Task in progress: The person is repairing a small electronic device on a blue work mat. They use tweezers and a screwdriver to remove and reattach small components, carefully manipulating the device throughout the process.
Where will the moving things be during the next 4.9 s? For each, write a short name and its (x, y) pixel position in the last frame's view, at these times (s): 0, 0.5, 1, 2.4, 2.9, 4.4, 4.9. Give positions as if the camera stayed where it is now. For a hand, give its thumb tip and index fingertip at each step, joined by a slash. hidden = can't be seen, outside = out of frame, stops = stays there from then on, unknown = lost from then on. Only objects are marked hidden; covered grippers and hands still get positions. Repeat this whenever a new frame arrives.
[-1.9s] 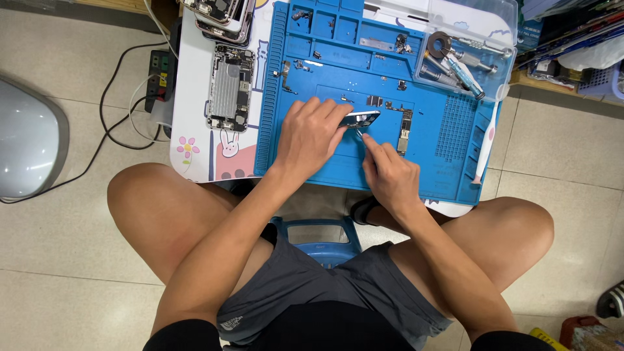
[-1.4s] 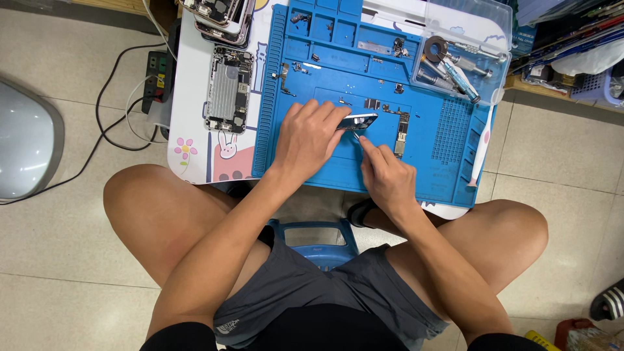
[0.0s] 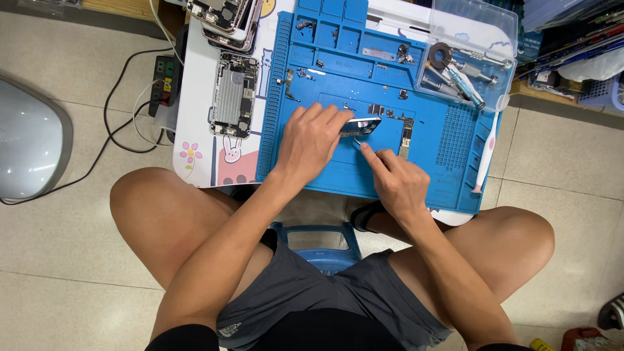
curved metal tweezers: (365, 148) (364, 148) (364, 147) (375, 147) (428, 142) (471, 112) (463, 124)
left hand: (338, 129)/(350, 116) (339, 132)/(351, 116) (339, 132)/(351, 116) (352, 134)/(343, 123) stops
right hand: (382, 155)/(363, 145) (381, 155)/(362, 144) (380, 156)/(363, 144) (380, 154)/(371, 144) (425, 143)/(424, 129) (462, 120)/(464, 121) (455, 117)/(450, 119)

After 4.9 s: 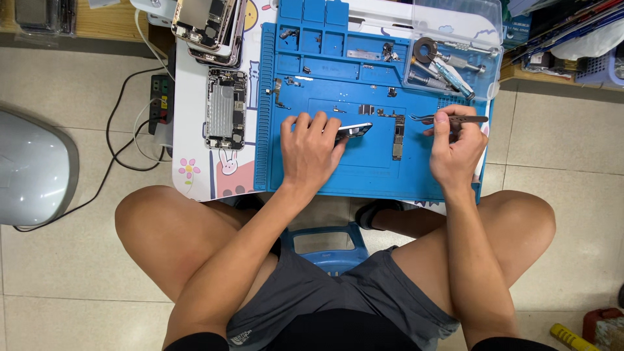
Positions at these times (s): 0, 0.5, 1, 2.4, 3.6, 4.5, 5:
curved metal tweezers: (451, 119) (448, 121) (447, 122) (444, 124) (440, 126) (443, 124) (394, 151)
right hand: (442, 113)/(438, 114) (439, 114)/(433, 117) (436, 115)/(431, 116) (431, 117)/(427, 120) (428, 118)/(424, 121) (432, 117)/(427, 120) (382, 144)/(377, 145)

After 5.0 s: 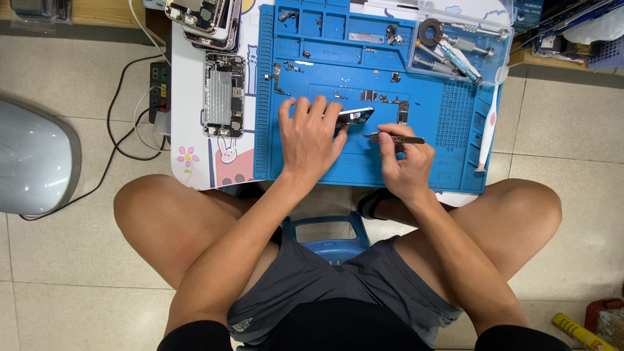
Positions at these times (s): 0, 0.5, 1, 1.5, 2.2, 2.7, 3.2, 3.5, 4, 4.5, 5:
curved metal tweezers: (396, 138) (381, 143) (378, 142) (378, 142) (377, 142) (377, 142) (379, 142) (377, 142) (410, 127) (402, 136) (386, 143)
right hand: (383, 131)/(378, 132) (369, 134)/(363, 131) (366, 134)/(361, 132) (366, 134)/(361, 133) (366, 134)/(361, 132) (365, 134)/(361, 132) (367, 134)/(361, 132) (365, 134)/(360, 132) (409, 142)/(399, 120) (396, 135)/(397, 118) (376, 138)/(376, 134)

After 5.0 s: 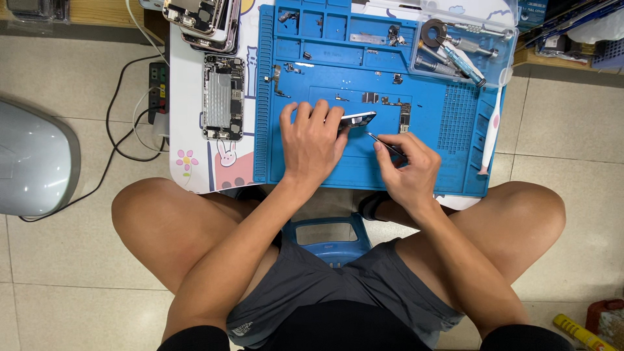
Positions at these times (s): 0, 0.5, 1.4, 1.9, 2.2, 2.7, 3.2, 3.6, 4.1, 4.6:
curved metal tweezers: (388, 146) (379, 145) (436, 130) (458, 50) (428, 60) (421, 61) (419, 60) (419, 60) (423, 62) (407, 98)
left hand: (344, 126)/(337, 116) (345, 125)/(337, 115) (348, 133)/(340, 113) (360, 134)/(341, 114) (360, 128)/(345, 113) (357, 121)/(345, 114) (357, 121)/(345, 116) (357, 123)/(344, 117) (358, 125)/(344, 114) (347, 113)/(350, 96)
right hand: (378, 141)/(378, 137) (371, 139)/(370, 138) (433, 130)/(436, 111) (436, 44)/(438, 43) (415, 53)/(415, 58) (410, 54)/(411, 58) (409, 54)/(410, 57) (409, 53)/(409, 56) (412, 54)/(411, 57) (391, 96)/(385, 100)

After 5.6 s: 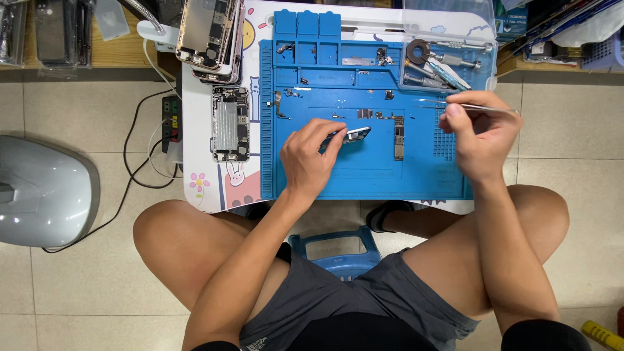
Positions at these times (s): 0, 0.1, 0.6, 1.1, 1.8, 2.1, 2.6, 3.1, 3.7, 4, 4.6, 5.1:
curved metal tweezers: (468, 107) (482, 122) (451, 156) (444, 149) (438, 150) stops
light-blue precision screwdriver: (447, 73) (447, 73) (447, 73) (447, 73) (447, 73) (456, 85) (391, 142) (395, 118) (390, 118) (388, 119) (388, 119) (414, 112)
left hand: (344, 130)/(345, 127) (344, 130)/(345, 127) (348, 129)/(348, 129) (348, 129)/(348, 129) (346, 130)/(347, 130) (345, 129)/(348, 129) (346, 132)/(348, 129) (344, 130)/(347, 129) (345, 131)/(346, 130) (344, 132)/(346, 129) (344, 131)/(346, 129) (347, 144)/(348, 126)
right hand: (452, 103)/(446, 102) (475, 116)/(469, 109) (446, 152)/(444, 141) (441, 152)/(442, 143) (453, 92)/(457, 77) (457, 89)/(457, 83) (378, 144)/(382, 138) (373, 121)/(376, 117) (371, 122)/(372, 119) (369, 123)/(371, 119) (368, 122)/(370, 119) (400, 112)/(400, 113)

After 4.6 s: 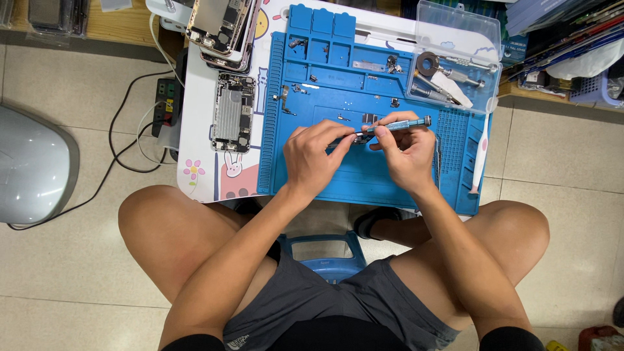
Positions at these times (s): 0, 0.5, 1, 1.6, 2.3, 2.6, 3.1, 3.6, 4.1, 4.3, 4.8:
light-blue precision screwdriver: (397, 126) (422, 122) (446, 126) (414, 134) (392, 141) (385, 142) (382, 142) (380, 142) (376, 136) (372, 137) hidden
left hand: (352, 134)/(354, 131) (352, 146)/(355, 129) (341, 146)/(342, 129) (348, 145)/(341, 130) (346, 144)/(337, 136) stops
right hand: (376, 127)/(378, 124) (409, 120)/(407, 122) (455, 117)/(431, 124) (410, 131)/(408, 132) (377, 138)/(383, 140) (373, 137)/(376, 140) (368, 137)/(372, 139) (367, 139)/(370, 139) (366, 137)/(367, 126) (364, 136)/(367, 129) (361, 127)/(359, 127)

